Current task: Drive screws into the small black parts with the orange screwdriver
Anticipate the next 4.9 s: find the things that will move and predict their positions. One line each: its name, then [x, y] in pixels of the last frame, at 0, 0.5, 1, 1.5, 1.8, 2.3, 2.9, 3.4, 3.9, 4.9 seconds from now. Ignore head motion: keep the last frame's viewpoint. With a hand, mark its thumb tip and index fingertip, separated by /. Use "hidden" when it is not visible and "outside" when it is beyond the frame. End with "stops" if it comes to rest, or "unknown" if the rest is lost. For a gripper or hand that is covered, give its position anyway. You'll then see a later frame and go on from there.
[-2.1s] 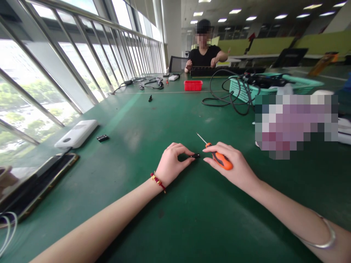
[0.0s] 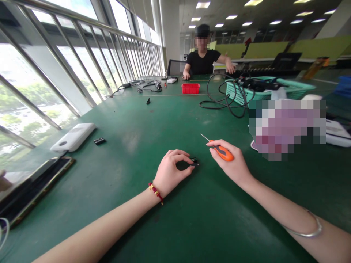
orange screwdriver: [220, 150] [210, 164] [209, 166] [222, 154] [220, 155] [219, 158] [219, 158] [218, 158] [215, 160] [208, 156]
small black part: [195, 163] [194, 164] [194, 163] [194, 163] [191, 162] [132, 159] [125, 158] [126, 159] [135, 157] [198, 165]
left hand: [192, 167]/[192, 166] [193, 166]/[193, 165] [193, 168]/[194, 167] [193, 167]/[194, 166] [190, 167]/[191, 167] [134, 164]/[132, 162] [128, 160]/[122, 159] [128, 161]/[123, 160] [135, 160]/[133, 158] [197, 168]/[196, 168]
right hand: [211, 151]/[209, 148] [200, 167]/[198, 163] [200, 169]/[198, 166] [211, 151]/[208, 155] [209, 153]/[207, 156] [208, 156]/[205, 160] [207, 157]/[205, 160] [207, 158]/[205, 160] [205, 160]/[202, 162] [207, 162]/[201, 155]

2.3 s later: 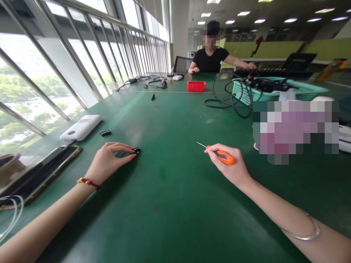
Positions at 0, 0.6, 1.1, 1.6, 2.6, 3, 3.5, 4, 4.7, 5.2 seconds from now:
orange screwdriver: [220, 155] [221, 155] [220, 155] [217, 157] [210, 153] [234, 144] [239, 150] stops
small black part: [136, 151] [130, 150] [130, 151] [138, 150] [199, 161] [196, 158] stops
left hand: [138, 156]/[135, 154] [132, 152]/[127, 151] [132, 152]/[127, 151] [139, 152]/[137, 150] [198, 164]/[197, 164] [194, 159]/[195, 159] stops
right hand: [210, 153]/[207, 157] [209, 154]/[207, 157] [209, 154]/[206, 157] [207, 156]/[204, 158] [208, 159]/[203, 152] [224, 146]/[225, 138] [225, 149]/[230, 150] [225, 148]/[230, 151] [225, 149]/[229, 151] [224, 153]/[234, 136]

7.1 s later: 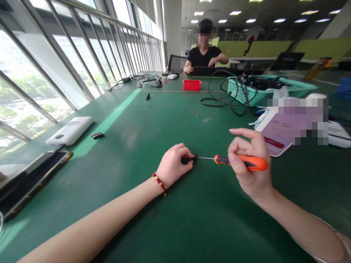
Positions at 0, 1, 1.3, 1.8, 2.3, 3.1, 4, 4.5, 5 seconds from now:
orange screwdriver: [239, 162] [233, 154] [238, 164] [234, 158] [225, 149] [206, 158] [237, 147] [234, 149] [233, 148]
left hand: [189, 162]/[193, 162] [190, 162]/[193, 161] [189, 161]/[193, 161] [189, 159]/[191, 160] [187, 157]/[189, 157] stops
right hand: [226, 153]/[229, 136] [223, 159]/[228, 138] [219, 157]/[227, 140] [218, 156]/[230, 132] [218, 155]/[227, 134] [207, 164]/[207, 152] [230, 142]/[231, 146] [228, 144]/[230, 148] [227, 143]/[229, 148]

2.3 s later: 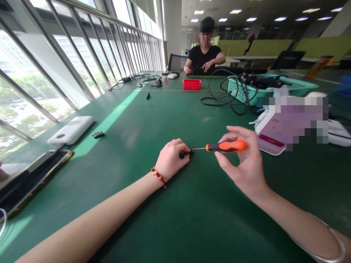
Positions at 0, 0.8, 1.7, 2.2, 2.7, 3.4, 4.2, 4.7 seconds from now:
orange screwdriver: [225, 148] [206, 157] [237, 146] [234, 147] [233, 146] [233, 149] [232, 159] [231, 159]
right hand: [217, 153]/[227, 132] [207, 163]/[207, 151] [230, 141]/[231, 145] [228, 142]/[230, 147] [227, 141]/[229, 147] [224, 143]/[229, 141] [219, 152]/[223, 137] [215, 156]/[217, 145]

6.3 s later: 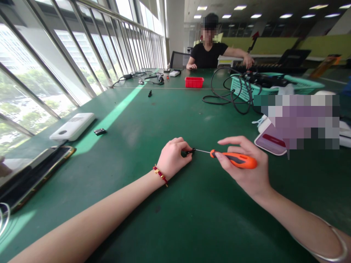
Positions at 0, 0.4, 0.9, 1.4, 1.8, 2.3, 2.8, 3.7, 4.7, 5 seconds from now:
orange screwdriver: [232, 159] [233, 161] [233, 160] [233, 164] [230, 164] [229, 168] [228, 167] [228, 170] [226, 169] [224, 170]
right hand: [215, 156]/[221, 143] [214, 158]/[245, 120] [217, 155]/[226, 133] [219, 158]/[221, 165] [216, 160]/[219, 165] [213, 163]/[216, 155] [213, 163]/[213, 158] [212, 168]/[214, 156] [209, 167]/[210, 158] [211, 169]/[226, 135]

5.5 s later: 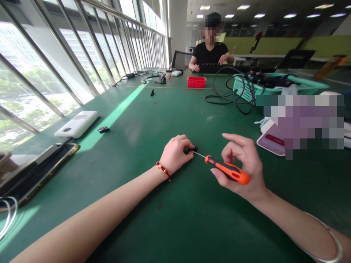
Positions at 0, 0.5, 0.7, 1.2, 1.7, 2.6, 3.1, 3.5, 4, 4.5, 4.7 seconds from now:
orange screwdriver: [226, 169] [223, 172] [227, 169] [228, 167] [230, 165] [228, 169] [226, 159] [226, 160] [228, 160] [228, 162] [228, 169]
right hand: [211, 168]/[222, 138] [209, 171]/[218, 141] [214, 168]/[212, 153] [214, 165]/[213, 156] [216, 161]/[218, 149] [213, 168]/[223, 142] [215, 165]/[231, 134] [216, 164]/[222, 141] [218, 162]/[221, 143] [216, 164]/[217, 147] [213, 168]/[224, 138]

